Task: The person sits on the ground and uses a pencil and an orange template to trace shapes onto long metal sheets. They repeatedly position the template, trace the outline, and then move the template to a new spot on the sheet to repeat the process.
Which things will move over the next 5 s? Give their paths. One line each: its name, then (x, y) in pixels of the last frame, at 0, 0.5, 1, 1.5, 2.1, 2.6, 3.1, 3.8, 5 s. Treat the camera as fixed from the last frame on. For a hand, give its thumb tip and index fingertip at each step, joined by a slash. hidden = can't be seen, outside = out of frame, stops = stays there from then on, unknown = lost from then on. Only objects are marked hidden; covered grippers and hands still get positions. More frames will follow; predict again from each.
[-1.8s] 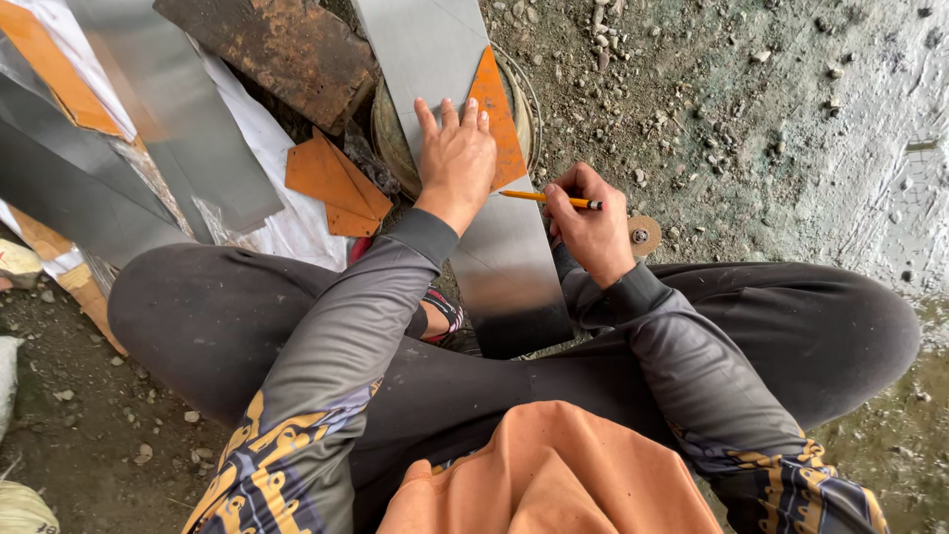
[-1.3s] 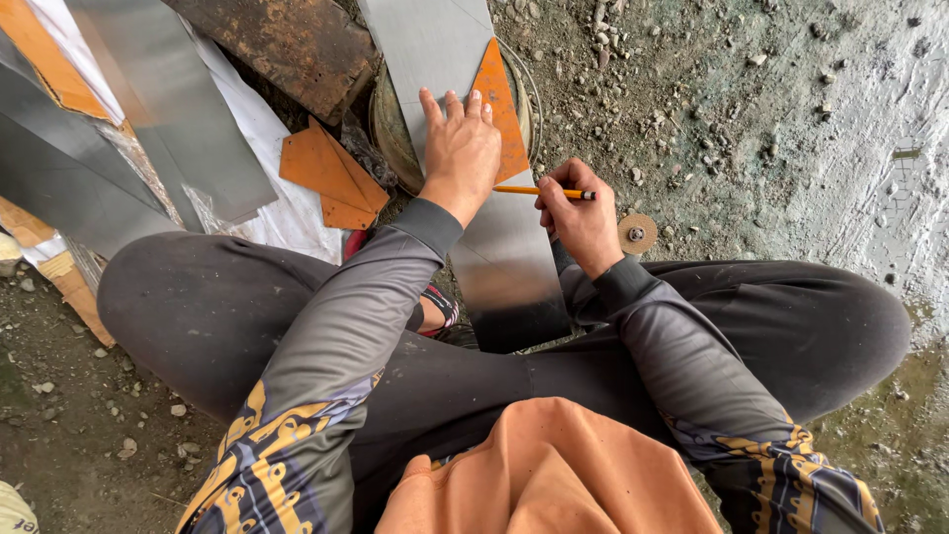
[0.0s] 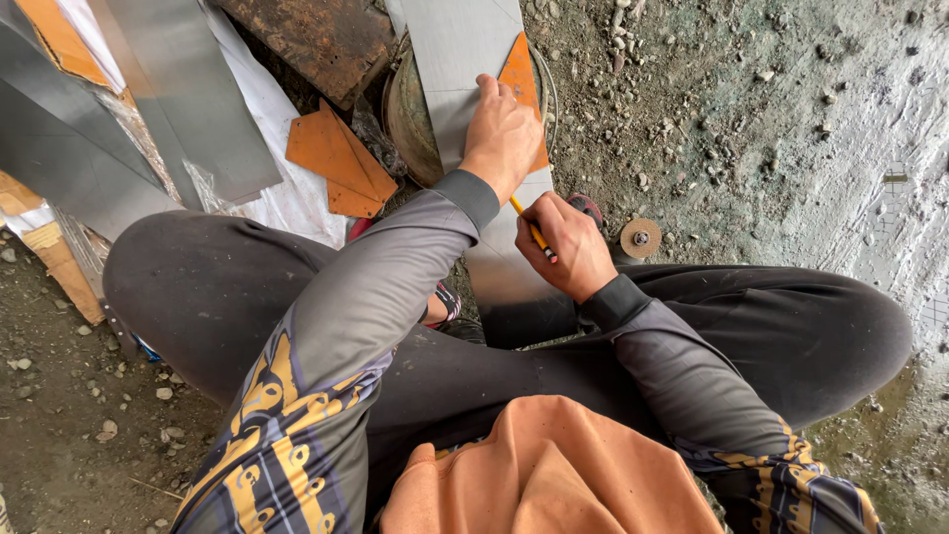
yellow pencil: (531, 228) (459, 154) (635, 45) (447, 65) (446, 63) (434, 19) outside hidden hidden
small stained orange template: (522, 95) (520, 88) (497, 102) (494, 124) (505, 123) (499, 116) (501, 118) (507, 115) (599, 141)
long metal sheet with pencil outlines: (477, 96) (475, 94) (467, 72) (457, 47) (468, 41) (453, 45) (455, 42) (446, 51) (455, 109)
left hand: (517, 135)/(510, 131) (522, 143)/(515, 134) (496, 128)/(506, 94) (486, 141)/(502, 100) (499, 139)/(525, 93) (489, 147)/(504, 90) (493, 148)/(509, 98) (513, 178)/(505, 164) (457, 231)/(483, 243)
right hand: (520, 228)/(532, 219) (469, 245)/(477, 220) (619, 52)/(632, 47) (443, 62)/(454, 66) (439, 62)/(458, 62) (431, 28)/(452, 14) outside (572, 59)/(579, 72) (623, 104)/(622, 110)

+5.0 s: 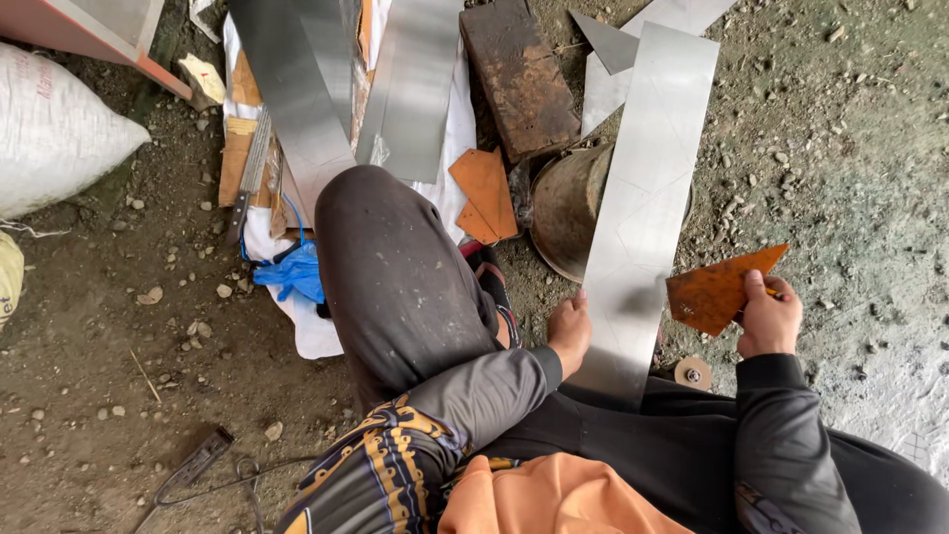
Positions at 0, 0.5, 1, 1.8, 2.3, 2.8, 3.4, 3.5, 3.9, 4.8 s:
yellow pencil: hidden (861, 290) (824, 269) (774, 387) (754, 376) (758, 372) (768, 364) (766, 356) (760, 331) (768, 309)
small stained orange template: (719, 289) (801, 293) (798, 326) (728, 389) (711, 380) (712, 373) (724, 365) (723, 360) (715, 342) (709, 313)
long metal sheet with pencil outlines: (645, 208) (580, 112) (354, 21) (306, 103) (318, 110) stops
long plain metal sheet: (418, 67) (418, 67) (418, 67) (418, 67) (418, 67) (438, 80) (416, 79) (379, 70) (368, 40) (719, 212)
left hand: (580, 289)/(585, 312) (517, 195)/(519, 222) outside (285, 190)/(299, 207) (389, 163)/(385, 163) (429, 177)/(436, 181) (415, 112)/(412, 112) (397, 79)/(388, 78) (375, 21)/(377, 19) (589, 319)/(589, 327)
right hand: (754, 273)/(748, 277) (868, 291)/(856, 282) (870, 307)/(825, 299) (776, 370)/(762, 381) (755, 358)/(745, 363) (758, 359)/(749, 362) (766, 350)/(757, 357) (764, 345)/(754, 354) (760, 325)/(752, 331) (749, 287)/(740, 289)

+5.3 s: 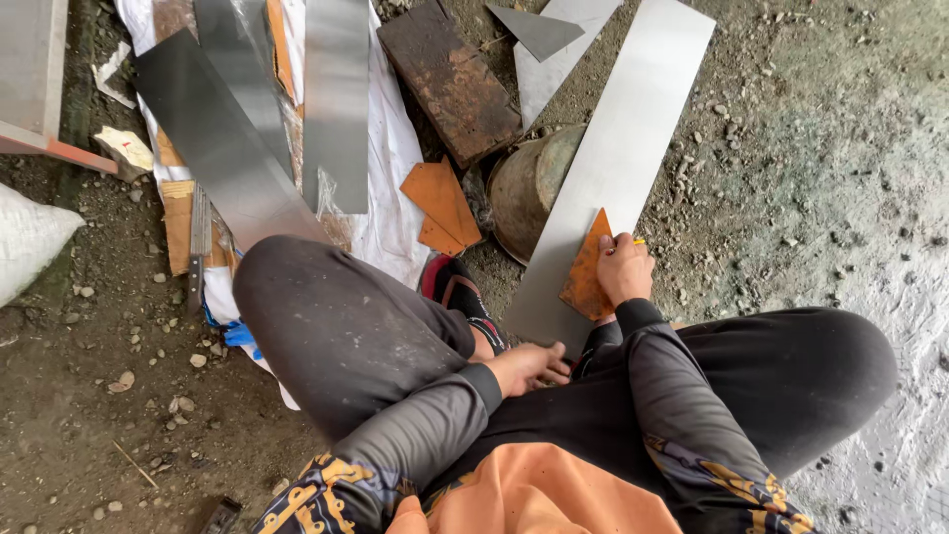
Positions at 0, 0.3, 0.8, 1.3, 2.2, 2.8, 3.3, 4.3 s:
yellow pencil: (638, 242) (633, 229) (613, 237) (617, 246) stops
long metal sheet with pencil outlines: (230, 163) (230, 163) (220, 192) (228, 205) (236, 199) (242, 194) (227, 202) (229, 204)
long plain metal sheet: (615, 163) (607, 139) (589, 154) (596, 144) (602, 138) (602, 137) (602, 142) (611, 139)
left hand: (571, 343)/(573, 370) (495, 323)/(506, 305) (263, 296)/(267, 301) (262, 294)/(271, 300) (266, 294)/(271, 303) (284, 281)/(278, 294) (253, 289)/(254, 299) (361, 280)/(321, 253)

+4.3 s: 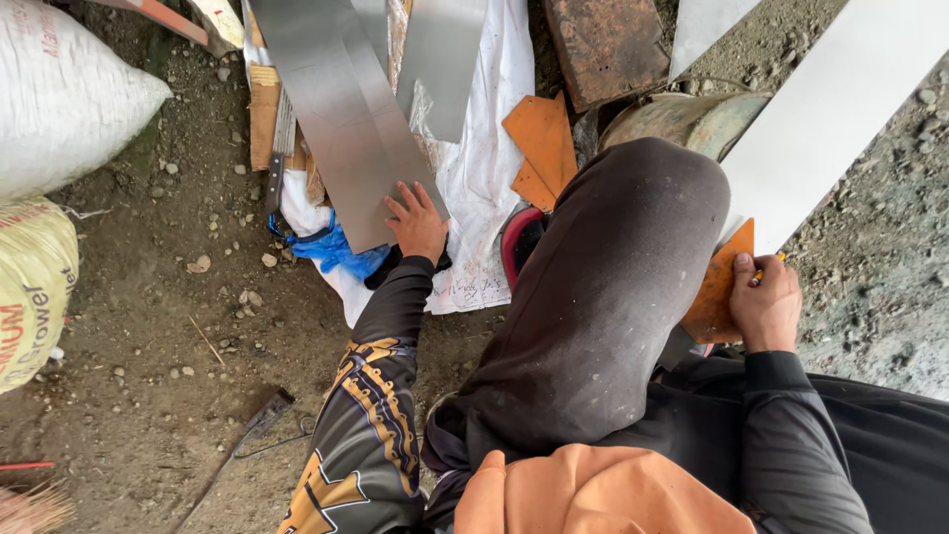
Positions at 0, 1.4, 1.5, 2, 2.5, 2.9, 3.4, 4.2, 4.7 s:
yellow pencil: (767, 267) (790, 289) (805, 284) (744, 227) (796, 221) (796, 211) (810, 219) (839, 306) outside
small stained orange template: (718, 291) (815, 304) (832, 305) (847, 273) (551, 141) (505, 156) (511, 173) stops
long metal sheet with pencil outlines: (329, 104) (390, 24) stops
long plain metal sheet: (816, 133) (803, 167) (803, 167) (803, 167) (803, 167) (803, 167) (803, 167) (803, 167) (800, 149)
large orange template: (536, 181) (536, 181) (536, 181) (536, 181) (536, 181) (536, 181) (529, 166) (746, 229) outside
left hand: (447, 220)/(414, 182) (548, 91)/(528, 31) (618, 151)/(610, 117) (593, 175)/(595, 187) (509, 131)/(501, 134) (523, 150)/(507, 147) (532, 145)/(528, 156) (657, 226)/(639, 223) (661, 225)/(640, 260)
right hand: (743, 255)/(756, 267) (789, 263)/(789, 276) (803, 261)/(799, 270) (735, 218)/(730, 222) (785, 210)/(767, 208) (781, 204)/(764, 203) (799, 211)/(781, 207) (817, 285)/(807, 268) outside

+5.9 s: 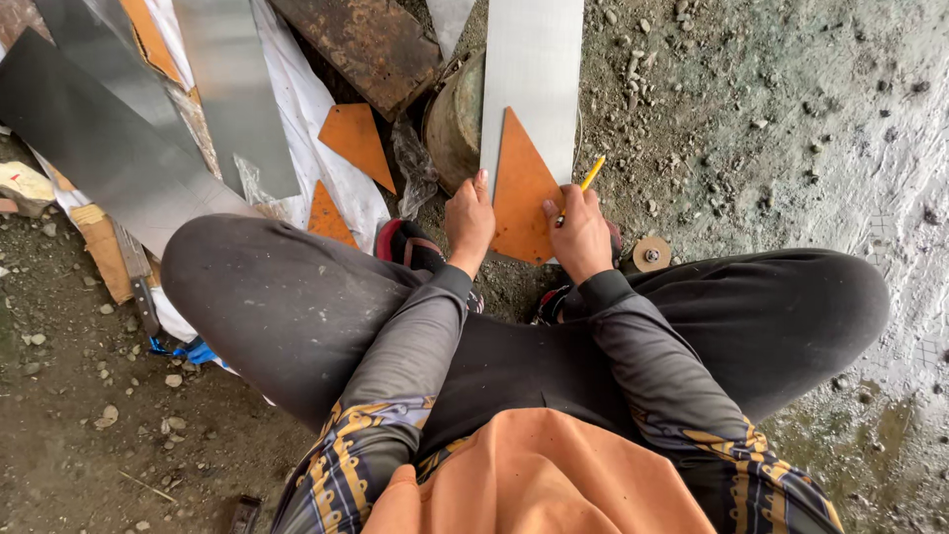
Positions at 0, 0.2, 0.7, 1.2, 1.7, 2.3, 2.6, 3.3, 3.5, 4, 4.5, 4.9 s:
yellow pencil: (581, 188) (574, 184) (574, 172) (553, 190) (554, 187) stops
left hand: (485, 172)/(484, 191) (484, 199)/(475, 206) (493, 236)/(492, 239) (499, 226)/(497, 225) (497, 230)/(488, 193) (500, 238)/(491, 197) stops
right hand: (545, 203)/(565, 191) (536, 210)/(564, 191) (566, 164)/(581, 176) (533, 203)/(555, 166) stops

